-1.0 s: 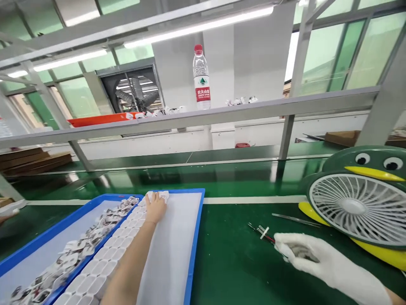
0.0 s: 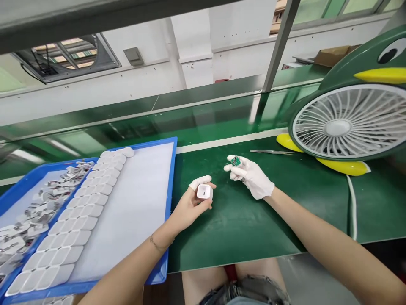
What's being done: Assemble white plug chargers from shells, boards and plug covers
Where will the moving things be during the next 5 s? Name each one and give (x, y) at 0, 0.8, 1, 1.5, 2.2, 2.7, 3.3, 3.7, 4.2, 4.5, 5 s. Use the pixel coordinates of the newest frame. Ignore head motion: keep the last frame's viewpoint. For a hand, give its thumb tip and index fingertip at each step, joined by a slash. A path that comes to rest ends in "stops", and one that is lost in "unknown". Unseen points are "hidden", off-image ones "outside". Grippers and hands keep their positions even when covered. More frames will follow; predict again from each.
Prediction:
circuit board with wired plug cover: (235, 164) (221, 183) (218, 186) (220, 188) (219, 190) (220, 191) (221, 188) (224, 175) (225, 185) (223, 188) (222, 187)
left hand: (212, 198)/(209, 178) (207, 194)/(205, 182) (206, 193)/(208, 176) (211, 198)/(207, 184) (208, 198)/(206, 189) (210, 199)/(210, 190) (208, 197)/(204, 188) (208, 195)/(203, 186) stops
right hand: (230, 167)/(229, 157) (223, 193)/(215, 177) (220, 194)/(212, 176) (221, 190)/(213, 179) (221, 193)/(212, 172) (221, 194)/(212, 170) (220, 192)/(213, 182) (226, 180)/(218, 168) (224, 185)/(219, 179) (226, 184)/(215, 185) (222, 192)/(217, 169)

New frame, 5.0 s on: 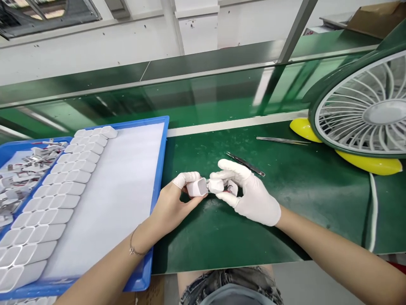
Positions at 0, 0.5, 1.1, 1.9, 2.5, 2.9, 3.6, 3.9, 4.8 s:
white charger shell: (197, 187) (202, 191) (196, 193) (208, 204) (205, 194) (209, 196) (207, 189) (201, 185) (201, 187)
circuit board with wired plug cover: (220, 186) (219, 189) (208, 177) (207, 185) (211, 208) (225, 190) (227, 176) (230, 168) (220, 187)
left hand: (203, 194)/(199, 179) (204, 196)/(205, 181) (204, 194)/(201, 185) (215, 211)/(206, 203) (204, 199)/(196, 180) (218, 202)/(212, 199) (211, 196)/(198, 172) (205, 191)/(203, 177) (203, 191)/(204, 175)
right hand: (219, 192)/(216, 164) (224, 190)/(215, 167) (221, 194)/(228, 150) (210, 209)/(208, 195) (208, 216)/(212, 173) (217, 188)/(201, 170) (224, 173)/(218, 159) (223, 173)/(221, 158) (226, 186)/(209, 175)

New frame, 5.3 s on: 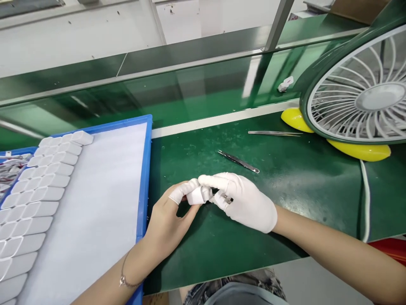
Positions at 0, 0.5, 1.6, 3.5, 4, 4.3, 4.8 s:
white charger shell: (197, 196) (199, 191) (189, 188) outside outside outside hidden
circuit board with wired plug cover: (214, 197) (217, 194) (183, 175) hidden hidden hidden hidden
white charger shell: (84, 138) (84, 138) (84, 138) (84, 138) (84, 138) (84, 138) (75, 130)
left hand: (199, 200)/(197, 185) (197, 200)/(208, 189) (188, 179)/(192, 185) outside unknown
right hand: (217, 193)/(196, 196) (222, 182)/(213, 162) (203, 201)/(200, 171) unknown

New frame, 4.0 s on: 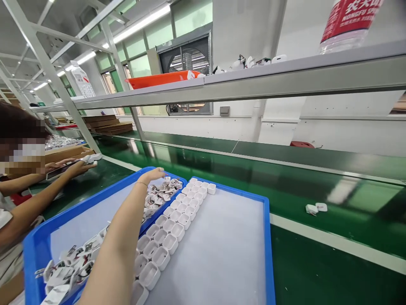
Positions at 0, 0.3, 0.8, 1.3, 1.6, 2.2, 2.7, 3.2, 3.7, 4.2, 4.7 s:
white charger shell: (211, 188) (211, 188) (224, 177) (265, 217) (272, 223) (265, 212) (269, 216) (275, 224) stops
black tweezers: outside outside outside hidden hidden hidden (380, 289) outside outside hidden hidden

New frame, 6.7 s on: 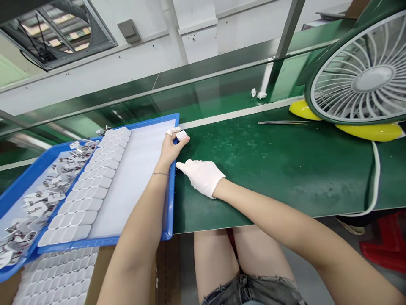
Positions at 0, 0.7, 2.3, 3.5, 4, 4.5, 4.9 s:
white charger shell: (181, 136) (182, 136) (174, 131) (215, 151) (214, 153) stops
circuit board with wired plug cover: (259, 94) (259, 94) (219, 118) (231, 128) (228, 132) (230, 134) (230, 136)
left hand: (189, 139)/(181, 130) (189, 139)/(180, 130) (177, 134)/(168, 121) (216, 156)/(216, 141) (217, 159)/(217, 143) (219, 159)/(218, 144) (219, 160)/(220, 150)
right hand: (191, 169)/(180, 167) (191, 170)/(182, 167) (225, 107)/(223, 107) (229, 148)/(223, 137) (230, 149)/(220, 131) (231, 149)/(219, 134) (230, 150)/(217, 136)

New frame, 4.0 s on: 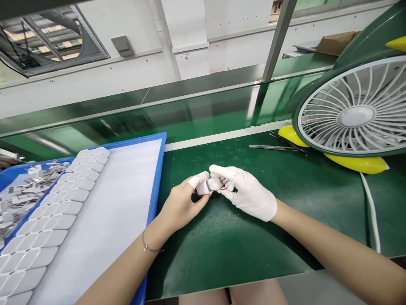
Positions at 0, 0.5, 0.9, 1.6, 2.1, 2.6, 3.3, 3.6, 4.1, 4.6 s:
white charger shell: (204, 187) (205, 187) (207, 189) (207, 187) (208, 189) (212, 188) (214, 196) (213, 203) (208, 192) (209, 195)
circuit board with wired plug cover: (219, 184) (221, 185) (221, 189) (227, 186) (227, 186) (228, 184) (219, 179) (209, 191) (213, 205) (212, 222)
left hand: (208, 193)/(208, 175) (209, 194)/(209, 176) (210, 195)/(211, 182) (210, 192)/(211, 178) (213, 194)/(213, 181) (213, 196)/(220, 187) (217, 196)/(208, 192) (218, 202)/(209, 202) (211, 199)/(212, 180) (213, 205)/(215, 193)
right hand: (222, 184)/(210, 169) (223, 183)/(210, 171) (222, 185)/(207, 174) (225, 183)/(211, 169) (226, 187)/(211, 174) (223, 186)/(210, 167) (212, 199)/(216, 179) (213, 205)/(212, 193) (212, 207)/(209, 179) (217, 207)/(216, 211)

